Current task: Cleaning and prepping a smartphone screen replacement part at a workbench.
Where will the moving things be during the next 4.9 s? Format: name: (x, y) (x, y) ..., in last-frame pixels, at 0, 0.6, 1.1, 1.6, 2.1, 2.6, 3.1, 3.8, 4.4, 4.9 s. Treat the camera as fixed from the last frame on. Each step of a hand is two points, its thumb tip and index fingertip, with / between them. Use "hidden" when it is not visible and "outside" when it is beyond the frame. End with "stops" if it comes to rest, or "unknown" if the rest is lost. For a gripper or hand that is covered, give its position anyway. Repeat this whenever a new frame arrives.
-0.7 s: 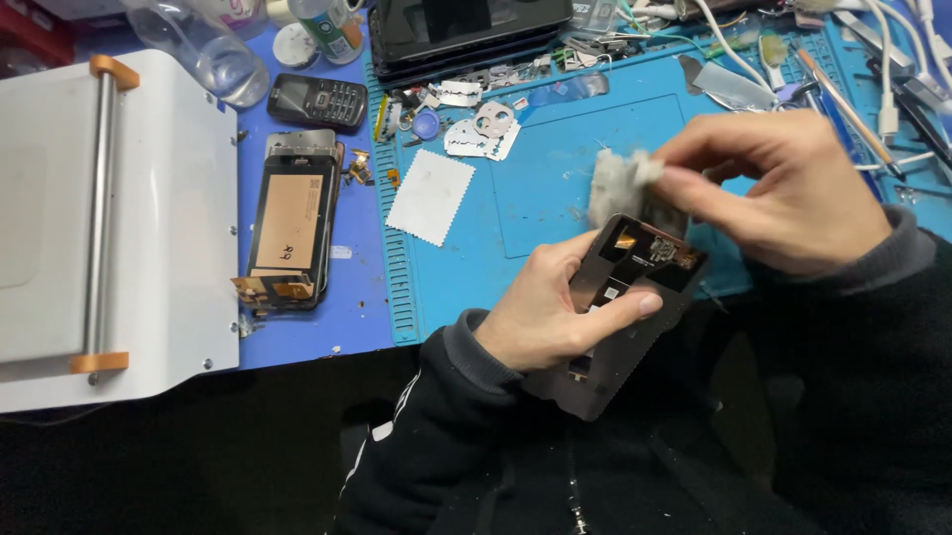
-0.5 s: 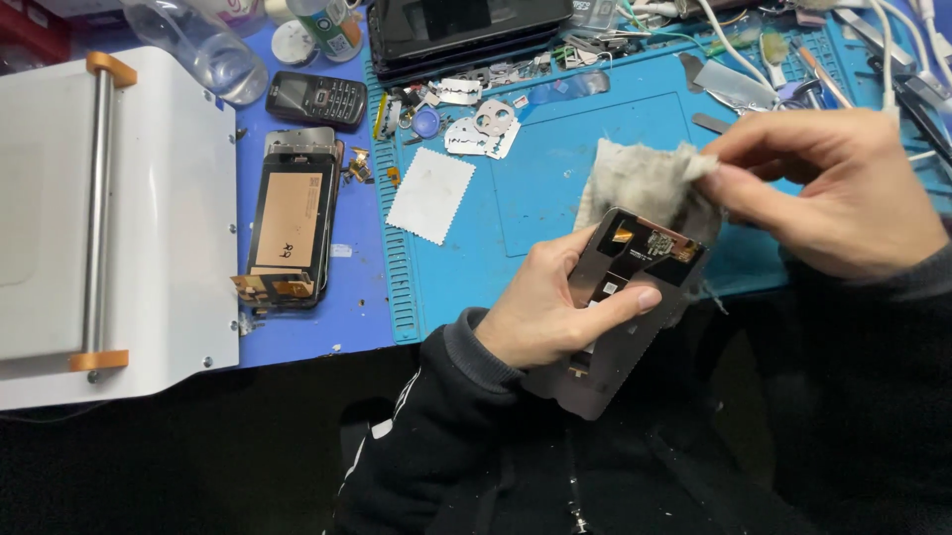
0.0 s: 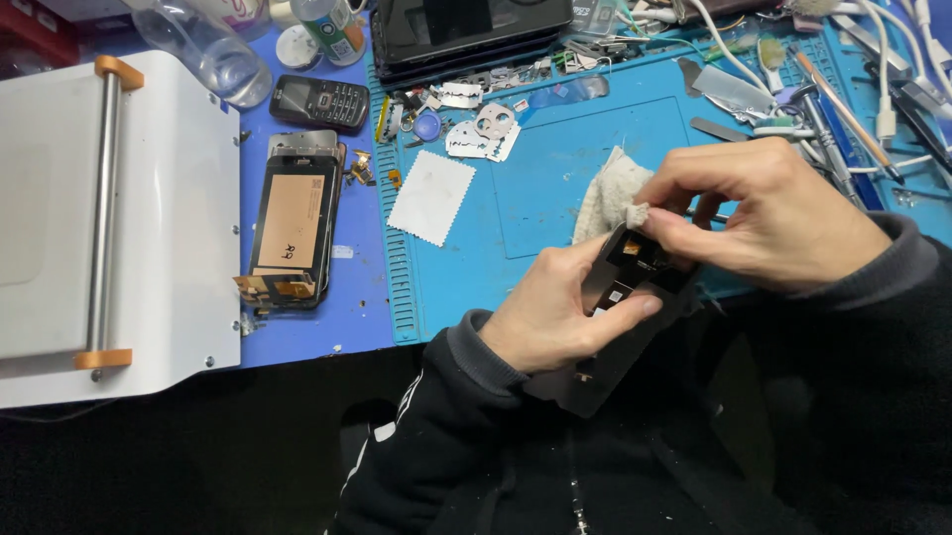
dark smartphone screen panel: (616, 318) (614, 317) (618, 319) (613, 327) (616, 319) (620, 323) (616, 324) (617, 323) (585, 308) (521, 260)
dirty off-white rag: (620, 204) (615, 198) (653, 186) (606, 205) (619, 197) (618, 199) (610, 200) (606, 199) (662, 224) (692, 241)
left hand: (651, 307)/(652, 259) (652, 303)/(651, 261) (656, 306)/(658, 261) (654, 311)/(653, 264) (651, 306)/(655, 262) (655, 308)/(658, 266) (654, 310)/(655, 267) (652, 312)/(651, 268) (619, 277)/(624, 230) (512, 215)/(500, 181)
right hand: (650, 225)/(644, 212) (641, 220)/(638, 220) (692, 137)/(685, 137) (623, 223)/(620, 220) (676, 220)/(664, 208) (658, 227)/(654, 219) (651, 222)/(644, 217) (645, 219)/(639, 215) (723, 225)/(717, 218) unknown

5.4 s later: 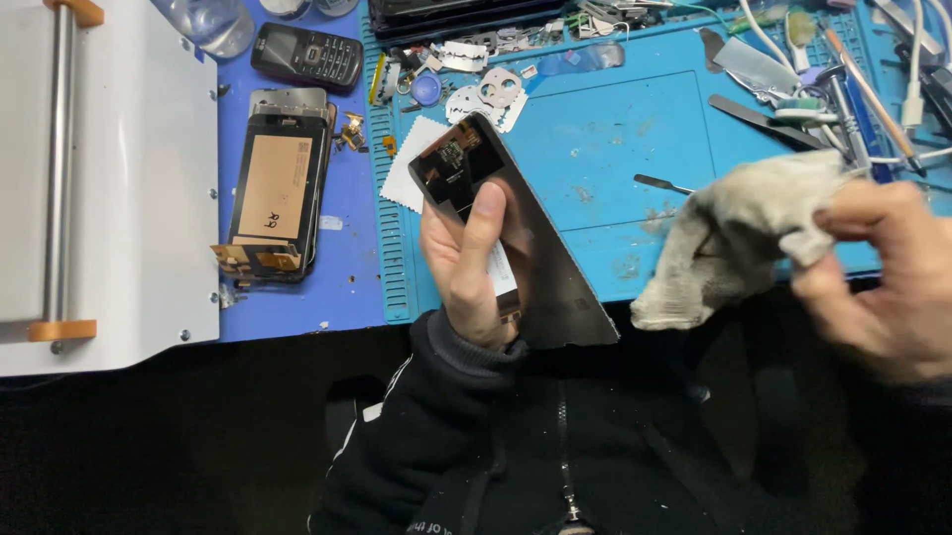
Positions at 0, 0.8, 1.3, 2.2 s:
dirty off-white rag: (736, 230) (673, 243) (752, 143) (733, 244)
thin metal spudger: (677, 187) (677, 187) (677, 119) (708, 146)
right hand: (787, 251)/(820, 232) (692, 285)/(696, 223) (756, 154)/(787, 113) (736, 240)/(680, 212)

